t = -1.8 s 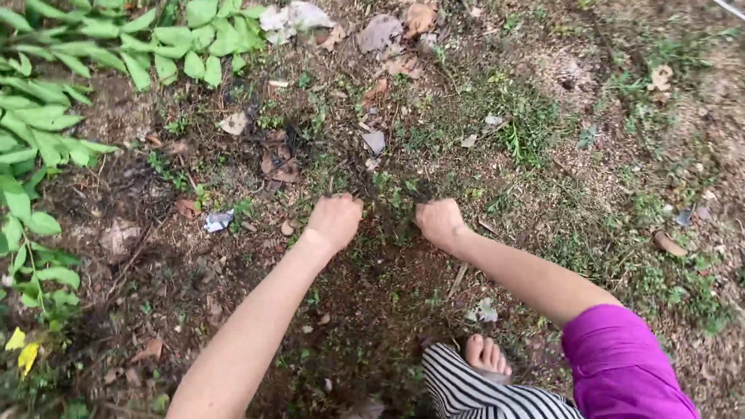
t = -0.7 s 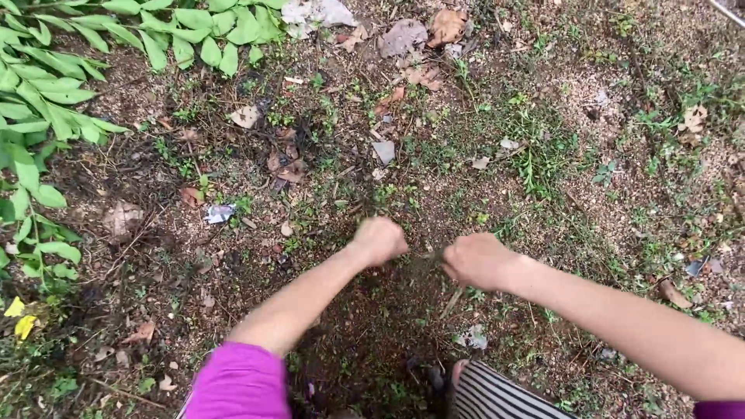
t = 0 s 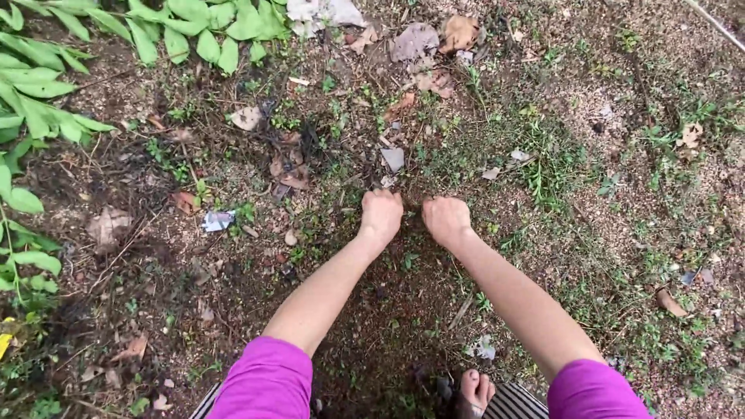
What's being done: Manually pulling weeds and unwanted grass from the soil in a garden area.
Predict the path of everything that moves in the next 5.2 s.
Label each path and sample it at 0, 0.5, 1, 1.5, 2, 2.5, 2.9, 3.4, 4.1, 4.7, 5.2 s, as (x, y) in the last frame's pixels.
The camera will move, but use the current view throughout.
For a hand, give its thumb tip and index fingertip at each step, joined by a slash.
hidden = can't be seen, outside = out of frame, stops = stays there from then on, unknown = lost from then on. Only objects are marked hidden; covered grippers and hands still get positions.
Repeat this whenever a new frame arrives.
left hand: (390, 206)/(386, 203) (387, 268)/(386, 272) (370, 222)/(367, 219) (367, 209)/(372, 191) (348, 226)/(346, 238) (348, 197)/(353, 169) (342, 203)/(338, 200) (336, 226)/(345, 216) (353, 237)/(355, 237) (361, 298)/(372, 283) (333, 244)/(332, 245)
right hand: (431, 206)/(438, 213) (444, 284)/(443, 285) (407, 244)/(415, 247) (397, 216)/(398, 209) (382, 215)/(384, 197) (376, 208)/(389, 205) (378, 205)/(389, 202) (370, 225)/(381, 197) (414, 193)/(424, 196) (402, 223)/(405, 214) (366, 236)/(366, 231)

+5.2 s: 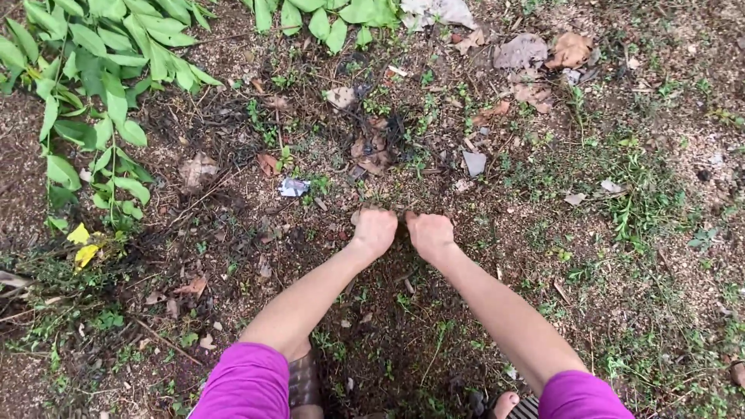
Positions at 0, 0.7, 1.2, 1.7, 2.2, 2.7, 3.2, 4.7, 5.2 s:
bunch of green weeds and grass: (630, 207) (630, 207) (630, 207) (630, 207) (630, 207) (630, 207) (630, 207) (630, 207) (640, 189)
left hand: (383, 225)/(381, 225) (376, 217)/(372, 209) (386, 230)/(393, 220) (398, 181)/(395, 177) (433, 245)/(426, 246) (478, 180)/(474, 178) (466, 240)/(467, 240) (471, 211)/(486, 196) (524, 226)/(535, 202)
right hand: (416, 225)/(418, 220) (395, 229)/(402, 213) (405, 281)/(416, 288) (456, 202)/(461, 176) (467, 235)/(468, 230) (519, 193)/(524, 194) (488, 265)/(507, 271) (514, 200)/(530, 202) (583, 180)/(660, 133)

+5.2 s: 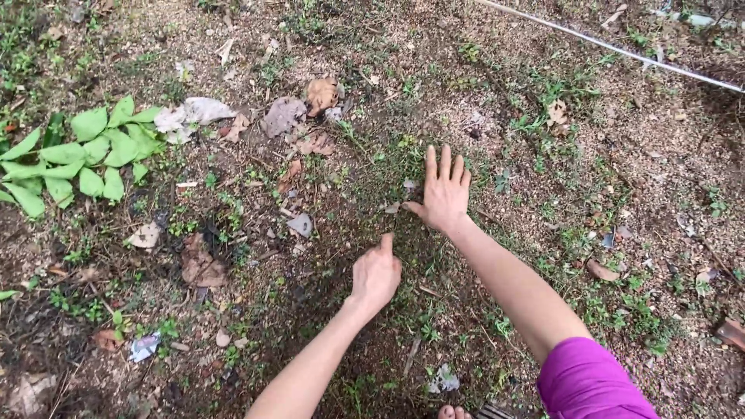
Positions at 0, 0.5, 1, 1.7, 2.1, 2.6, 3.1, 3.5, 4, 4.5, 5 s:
bunch of green weeds and grass: (438, 196) (393, 242) (419, 214) (398, 211) (384, 284) (349, 359) (325, 301) (348, 310) (328, 303) (329, 288) (338, 301)
large brown dead leaf: (201, 263) (201, 263) (201, 263) (201, 263) (201, 263) (201, 263) (201, 263) (201, 263) (201, 263) (215, 280) (260, 319)
left hand: (389, 260)/(386, 234) (346, 235)/(345, 221) (386, 230)/(386, 209) (369, 193)/(364, 190) (359, 288)/(360, 289) (327, 359)/(326, 363) (269, 288)/(271, 268) (256, 271)/(253, 273) (296, 383)/(287, 380) (270, 261)/(262, 256) (294, 327)/(293, 318)
right hand: (408, 198)/(430, 140) (385, 261)/(380, 257) (416, 195)/(425, 190) (414, 204)/(417, 180) (399, 261)/(389, 244) (365, 338)/(361, 339) (308, 270)/(319, 254) (338, 294)/(350, 272) (317, 278)/(327, 259) (320, 263)/(339, 240) (319, 267)/(335, 245)

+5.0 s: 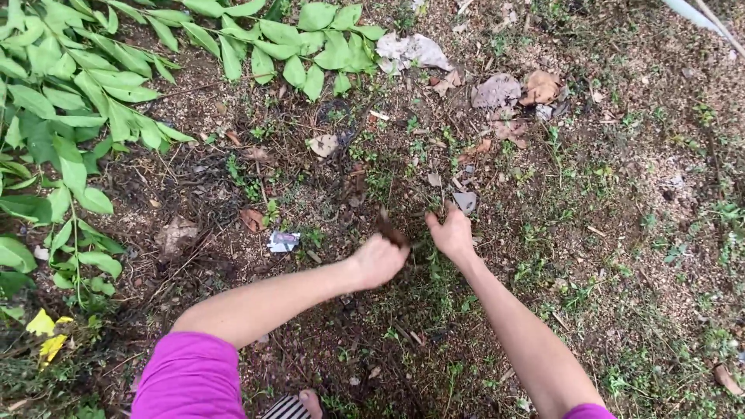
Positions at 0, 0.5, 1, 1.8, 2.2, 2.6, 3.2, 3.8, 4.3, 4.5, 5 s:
bunch of green weeds and grass: (438, 254) (432, 243) (434, 247) (399, 239) (414, 212) (401, 202) (388, 260) (410, 216) (404, 210) (384, 219) (389, 262)
large brown dead leaf: (391, 233) (362, 172) (372, 271) (188, 210) stops
left hand: (390, 258)/(390, 250) (374, 189)/(367, 197) (367, 281)/(353, 288) (360, 233)/(358, 233) (355, 235)/(354, 234) (367, 175)/(367, 160) (364, 185)/(366, 198) (387, 188)/(387, 191) (346, 157)/(348, 145) (354, 169)/(354, 171) (358, 238)/(358, 224)
right hand: (431, 216)/(449, 202) (430, 214)/(450, 199) (429, 211)/(447, 197) (395, 214)/(400, 211) (408, 191)/(427, 200) (409, 175)/(407, 137) (399, 242)/(404, 243) (406, 196)/(413, 190) (404, 193)/(410, 159) (376, 214)/(380, 183) (381, 246)/(399, 235)

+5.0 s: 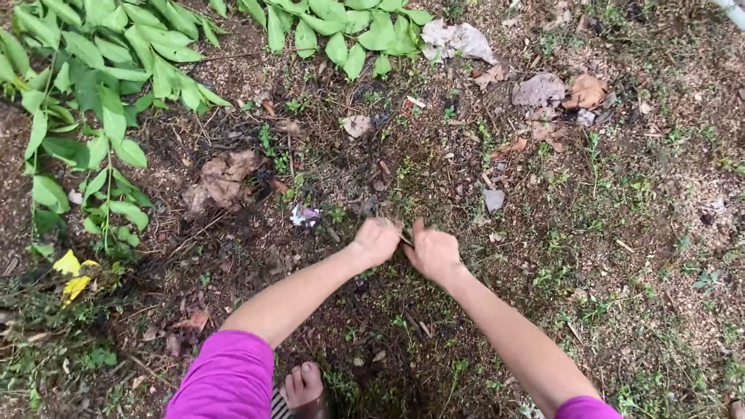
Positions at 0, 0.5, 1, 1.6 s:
bunch of green weeds and grass: (412, 258) (405, 360) (416, 285) (403, 276)
left hand: (384, 232)/(386, 219) (331, 282)/(336, 278) (332, 235)/(324, 237) (325, 223)/(322, 216)
right hand: (406, 242)/(425, 233) (379, 341)/(389, 341) (410, 253)/(414, 264) (407, 252)/(413, 239)

